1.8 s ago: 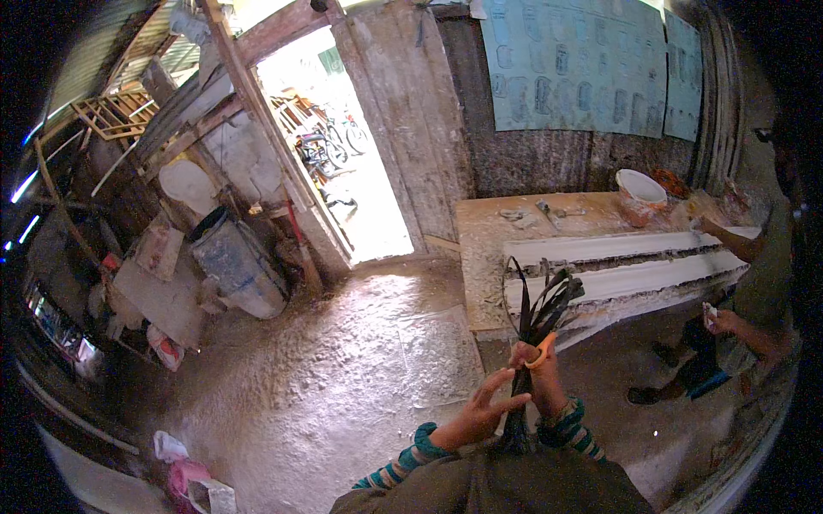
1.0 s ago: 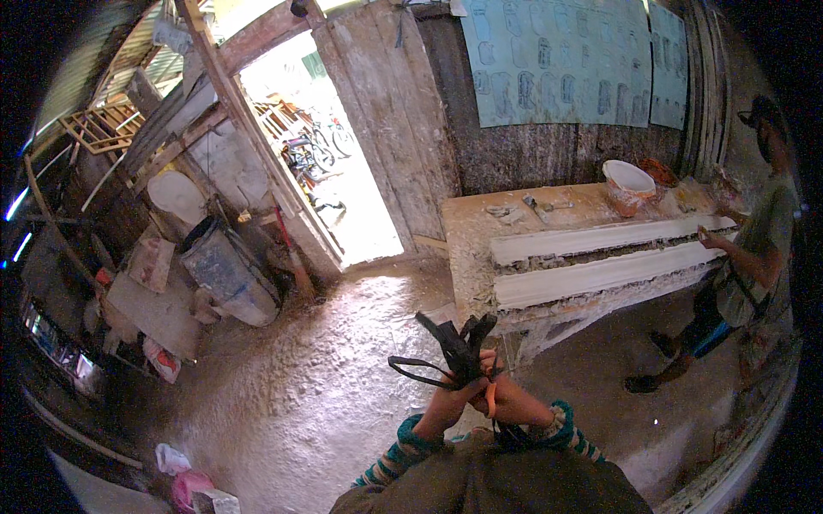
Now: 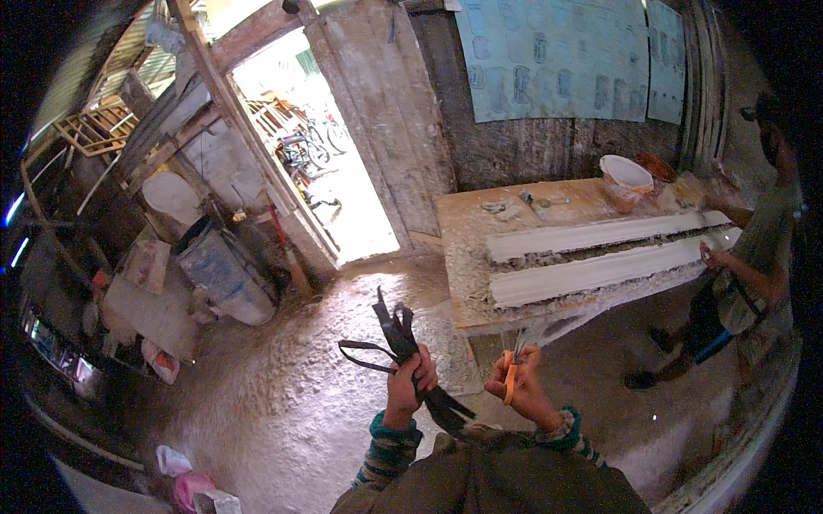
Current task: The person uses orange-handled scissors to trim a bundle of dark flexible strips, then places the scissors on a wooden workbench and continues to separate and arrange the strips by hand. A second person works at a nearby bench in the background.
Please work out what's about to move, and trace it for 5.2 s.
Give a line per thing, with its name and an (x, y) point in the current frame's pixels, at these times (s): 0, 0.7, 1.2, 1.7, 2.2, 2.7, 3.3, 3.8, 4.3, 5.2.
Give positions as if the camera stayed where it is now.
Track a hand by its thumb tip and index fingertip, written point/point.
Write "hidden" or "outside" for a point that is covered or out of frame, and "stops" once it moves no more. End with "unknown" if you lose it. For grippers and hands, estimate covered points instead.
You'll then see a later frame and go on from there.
orange-handled scissors: (512, 368) (490, 395) (499, 400) (502, 409) (501, 413) (498, 415) (504, 417) (499, 422) (509, 423) (516, 431)
bundle of dark flexible strips: (414, 366) (437, 379) (441, 385) (434, 389) (434, 388) (430, 387) (440, 397) (434, 397) (445, 398) (444, 399)
left hand: (415, 352)/(421, 362) (443, 371)/(450, 375) (450, 385)/(455, 393) (442, 390)/(448, 396) (440, 393)/(445, 393) (435, 390)/(442, 393) (444, 406)/(451, 399) (437, 402)/(445, 396) (441, 411)/(453, 402) (440, 404)/(446, 398)
right hand: (484, 388)/(507, 364) (490, 432)/(483, 394) (507, 429)/(483, 394) (510, 436)/(494, 399) (503, 440)/(499, 407) (495, 442)/(496, 410) (508, 445)/(503, 411) (503, 448)/(499, 417) (517, 449)/(506, 420) (523, 460)/(513, 430)

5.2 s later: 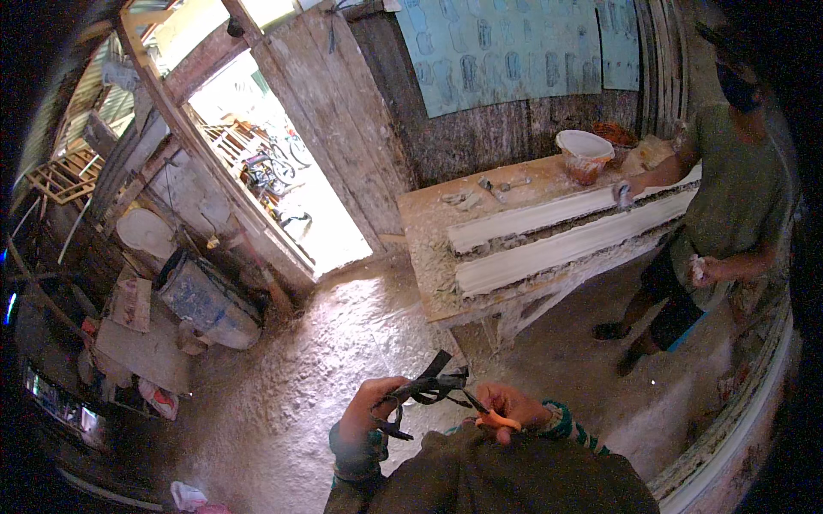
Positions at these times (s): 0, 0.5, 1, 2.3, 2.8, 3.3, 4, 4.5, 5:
orange-handled scissors: (489, 415) (502, 412) (505, 419) (427, 432) (430, 410) (446, 404) (461, 401) (450, 405) (466, 405)
bundle of dark flexible strips: (411, 391) (434, 394) (447, 412) (369, 402) (396, 386) (409, 387) (420, 383) (424, 385) (427, 387)
left hand: (407, 396)/(414, 390) (428, 404)/(430, 388) (441, 417)/(443, 399) (368, 407)/(373, 400) (402, 400)/(387, 382) (410, 395)/(403, 381) (419, 381)/(413, 369) (426, 381)/(420, 371) (423, 386)/(420, 375)
right hand: (500, 443)/(486, 414) (519, 425)/(489, 413) (505, 417)/(476, 407) (440, 457)/(419, 430) (424, 403)/(407, 407) (460, 388)/(422, 403) (459, 400)/(439, 387) (467, 420)/(426, 392) (475, 406)/(446, 395)

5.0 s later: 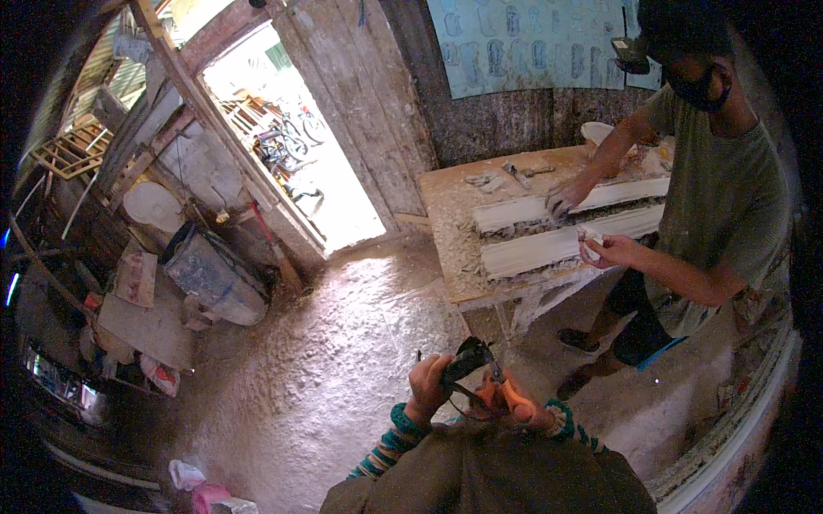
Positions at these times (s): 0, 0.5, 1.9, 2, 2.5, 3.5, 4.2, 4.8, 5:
orange-handled scissors: (502, 388) (504, 397) (473, 414) (472, 413) (461, 408) (374, 431) (387, 418) (420, 424) (403, 432)
bundle of dark flexible strips: (455, 369) (450, 371) (442, 363) (441, 364) (427, 368) (360, 390) (362, 393) (406, 405) (402, 410)
left hand: (451, 368)/(449, 356) (444, 366)/(440, 355) (445, 372)/(449, 363) (444, 373)/(447, 365) (426, 375)/(427, 365) (369, 392)/(374, 388) (372, 395)/(373, 386) (406, 421)/(402, 409) (402, 429)/(396, 419)
right hand: (514, 389)/(480, 377) (517, 415)/(503, 376) (492, 443)/(461, 411) (490, 444)/(460, 412) (481, 432)/(451, 404) (377, 455)/(369, 425) (397, 438)/(384, 414) (445, 433)/(416, 427) (428, 440)/(397, 435)

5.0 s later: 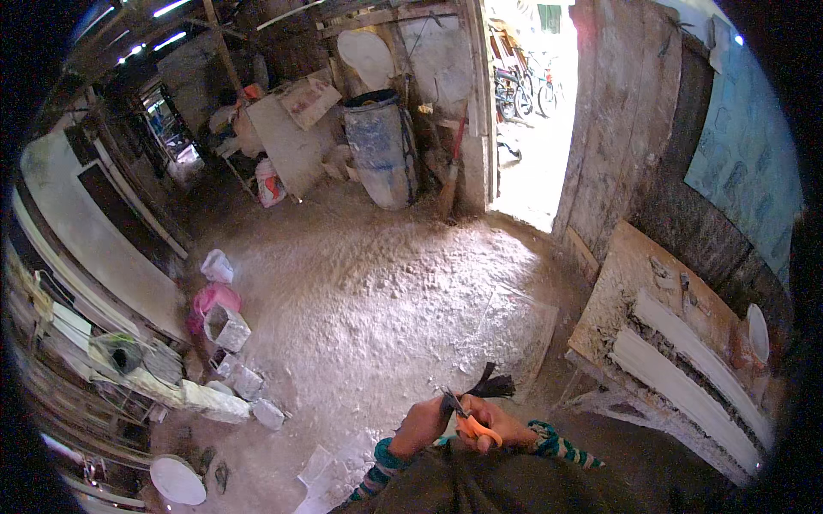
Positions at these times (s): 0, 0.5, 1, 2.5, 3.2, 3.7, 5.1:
orange-handled scissors: (468, 421) (341, 373) (263, 358) (192, 421) (180, 507) outside hidden
bundle of dark flexible strips: (468, 394) (351, 356) (268, 373) (215, 464) outside outside hidden
left hand: (452, 408)/(456, 396) (343, 372)/(346, 359) (272, 380)/(278, 379) (210, 461)/(222, 459) outside outside unknown
right hand: (482, 446)/(458, 417) (356, 390)/(347, 373) (276, 371)/(271, 368) (202, 409)/(203, 426) (181, 495)/(194, 508) outside unknown

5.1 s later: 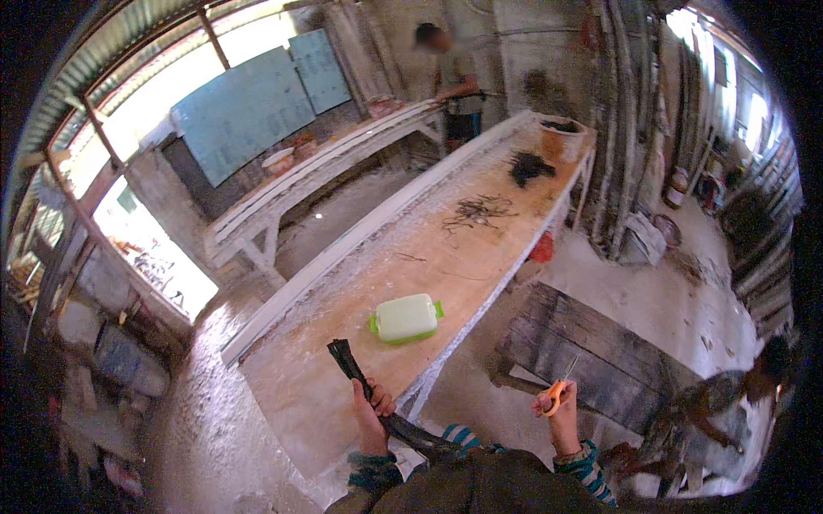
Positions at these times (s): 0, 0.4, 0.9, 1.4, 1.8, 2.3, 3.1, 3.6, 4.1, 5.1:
orange-handled scissors: (558, 388) (490, 322) (427, 294) (410, 296) (412, 294) stops
bundle of dark flexible strips: (375, 405) (359, 355) (336, 303) (363, 358) (382, 338) (383, 322) (515, 216) (489, 226) (457, 242) (466, 239)
green lidded plastic box: (406, 319) (406, 319) (406, 319) (406, 319) (410, 322) (409, 318) (429, 293) stops
left hand: (352, 380)/(370, 385) (338, 364)/(354, 363) (342, 321)/(349, 327) (371, 372)/(379, 373) (401, 350)/(393, 356) (393, 345)/(389, 351) (457, 261)/(448, 266) (444, 245)/(444, 245) (416, 261)/(405, 261) (423, 268)/(420, 273)
right hand: (544, 392)/(553, 387) (484, 334)/(492, 331) (428, 301)/(437, 293) (419, 304)/(419, 297) (422, 302)/(420, 301) (433, 305)/(430, 308) (526, 251)/(512, 257) (496, 239)/(491, 247) (458, 243)/(456, 244) (459, 259)/(453, 258)

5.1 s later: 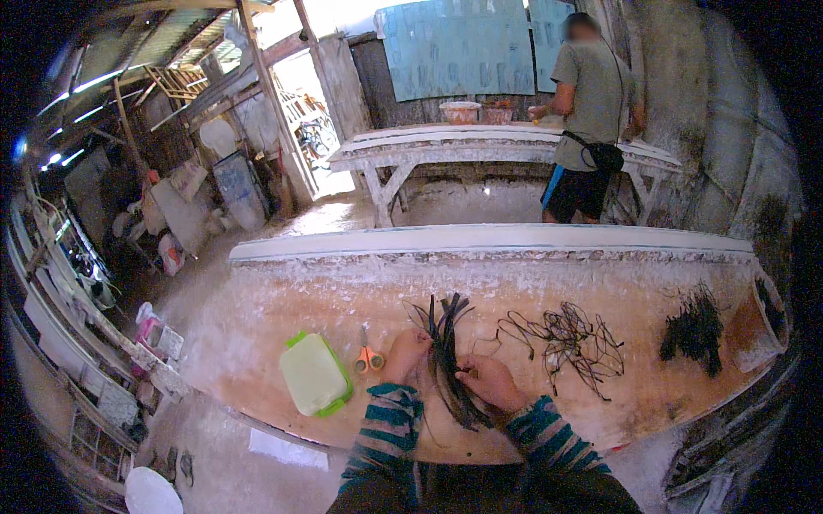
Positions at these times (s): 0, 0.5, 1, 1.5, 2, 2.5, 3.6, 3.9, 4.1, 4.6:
single dark flexible strip: (437, 350) (433, 349) (445, 346) (473, 347) (475, 338) (474, 336) (464, 336) (468, 338) (474, 339) (479, 333)
left hand: (430, 339)/(426, 340) (415, 317)/(412, 322) (435, 316)/(433, 319) (466, 335)/(469, 331) (477, 342)/(481, 334) (469, 337)/(472, 339) (473, 337)/(471, 329) (474, 338)/(472, 328) (473, 337)/(468, 324) (476, 339)/(477, 332)
right hand: (460, 375)/(462, 366) (464, 362)/(465, 355) (461, 361)/(455, 355) (477, 347)/(478, 345) (481, 344)/(480, 342) (484, 342)/(481, 346) (479, 351)/(480, 348) stops

